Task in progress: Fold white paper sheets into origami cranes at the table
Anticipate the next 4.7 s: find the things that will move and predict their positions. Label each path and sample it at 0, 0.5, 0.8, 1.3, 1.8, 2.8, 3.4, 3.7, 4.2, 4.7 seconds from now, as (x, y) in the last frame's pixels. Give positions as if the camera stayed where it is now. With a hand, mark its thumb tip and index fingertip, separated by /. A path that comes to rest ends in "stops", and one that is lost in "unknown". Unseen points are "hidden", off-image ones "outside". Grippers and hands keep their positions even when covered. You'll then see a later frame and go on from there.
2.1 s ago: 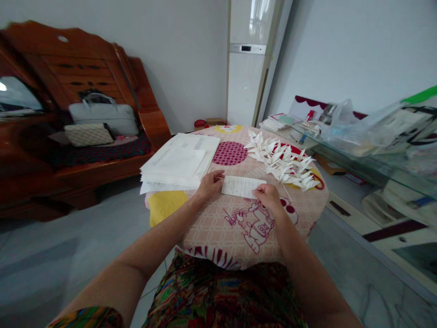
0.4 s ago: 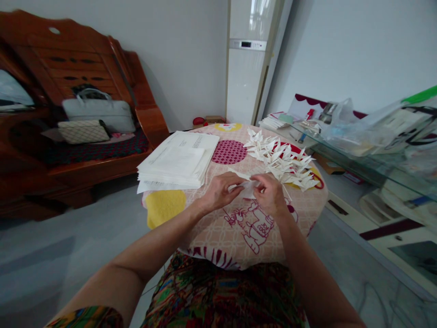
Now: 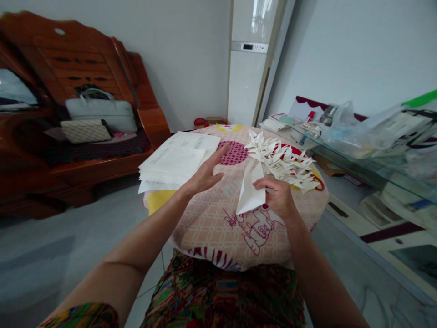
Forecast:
creased white paper square: (251, 189) (246, 198) (246, 201) (247, 189) stops
left hand: (227, 173)/(232, 147) (232, 200)/(240, 200) (228, 207)/(238, 204) (230, 188)/(223, 195) (225, 188)/(225, 176) (226, 189)/(227, 187) (225, 189)/(227, 188) (225, 189)/(227, 188) (224, 189)/(226, 188) (227, 192)/(238, 188)
right hand: (260, 190)/(256, 191) (262, 202)/(256, 202) (263, 209)/(258, 206) (262, 196)/(258, 193) stops

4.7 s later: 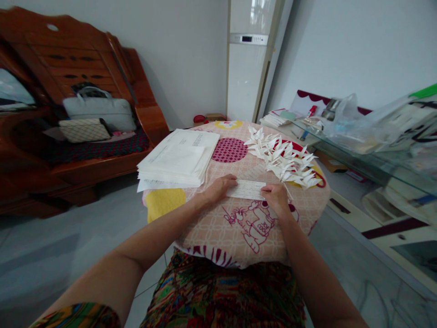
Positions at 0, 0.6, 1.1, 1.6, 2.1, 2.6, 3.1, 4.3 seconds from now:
left hand: (226, 190)/(237, 185) (228, 198)/(247, 195) (229, 198)/(246, 197) (229, 198)/(246, 196) (231, 197)/(246, 196) (230, 200)/(244, 200) (218, 202)/(230, 200) (233, 177)/(239, 173)
right hand: (263, 192)/(259, 190) (264, 192)/(261, 189) (252, 195)/(248, 198) (253, 200)/(250, 201) (270, 198)/(268, 199) (259, 199)/(251, 198) (258, 199)/(250, 198) (256, 184)/(252, 181)

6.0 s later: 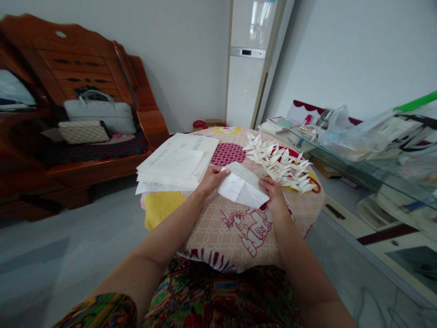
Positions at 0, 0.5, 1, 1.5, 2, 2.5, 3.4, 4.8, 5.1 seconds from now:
left hand: (231, 172)/(229, 178) (228, 168)/(225, 173) (230, 171)/(228, 174) (232, 177)/(229, 178) (227, 182)/(223, 168) (228, 181)/(228, 177) (231, 185)/(230, 180) (232, 180)/(230, 179) (234, 180)/(232, 178)
right hand: (259, 181)/(260, 180) (268, 175)/(264, 171) (258, 180)/(258, 172) (251, 187)/(253, 181) (251, 189)/(251, 184) (252, 188)/(252, 186) (253, 190)/(252, 187) (253, 185)/(250, 187) (252, 184)/(249, 186)

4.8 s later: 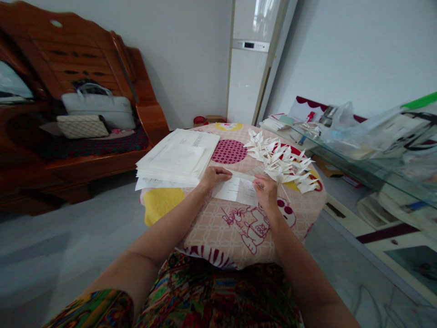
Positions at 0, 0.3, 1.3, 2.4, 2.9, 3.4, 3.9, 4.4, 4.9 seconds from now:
left hand: (232, 177)/(231, 176) (234, 177)/(233, 175) (232, 179)/(234, 179) (235, 178)/(236, 180) (236, 180)/(237, 180) (238, 179)/(238, 180) (239, 178)/(239, 178) (240, 179)/(240, 180) (239, 181)/(236, 184)

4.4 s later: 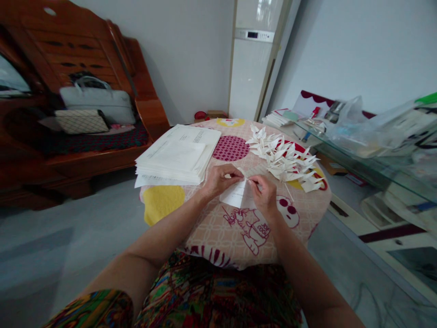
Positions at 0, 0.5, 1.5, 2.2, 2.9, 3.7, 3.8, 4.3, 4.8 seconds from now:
creased white paper square: (243, 190) (242, 189) (238, 182) (240, 178) (237, 182) (240, 181) (240, 181) (240, 181) (243, 178)
left hand: (242, 178)/(242, 178) (241, 180)/(238, 183) (217, 152)/(223, 163) (215, 150)/(220, 169) (233, 181)/(238, 178) (235, 186)/(239, 182) (235, 186)/(239, 182) (236, 188)/(238, 185) (231, 164)/(229, 160)
right hand: (251, 181)/(248, 184) (250, 183)/(246, 186) (254, 180)/(249, 183) (256, 176)/(253, 179) (255, 178)/(249, 179) (258, 176)/(250, 175) (258, 177)/(251, 176) (261, 177)/(254, 178) (262, 178)/(256, 181)

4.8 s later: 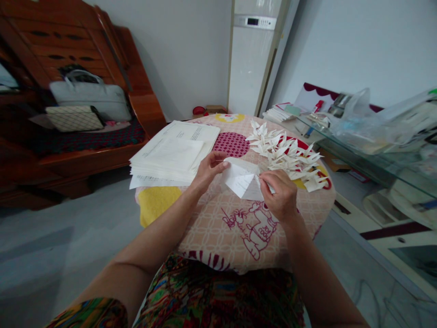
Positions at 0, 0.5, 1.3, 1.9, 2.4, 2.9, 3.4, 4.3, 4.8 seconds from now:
creased white paper square: (243, 179) (244, 190) (244, 190) (243, 189) (244, 186) (244, 186) (244, 194) (246, 202) (246, 201)
left hand: (230, 164)/(228, 159) (243, 180)/(241, 179) (243, 176)/(241, 180) (243, 174)/(240, 179) (244, 176)/(243, 177) (245, 179)/(245, 180) (247, 182)/(250, 176) (246, 183)/(244, 185) (245, 177)/(239, 181)
right hand: (263, 179)/(257, 183) (256, 180)/(253, 187) (254, 180)/(250, 184) (248, 178)/(246, 179) (252, 177)/(248, 177) (254, 180)/(247, 179) (254, 182)/(247, 183) (253, 183)/(249, 186) (250, 185)/(250, 180)

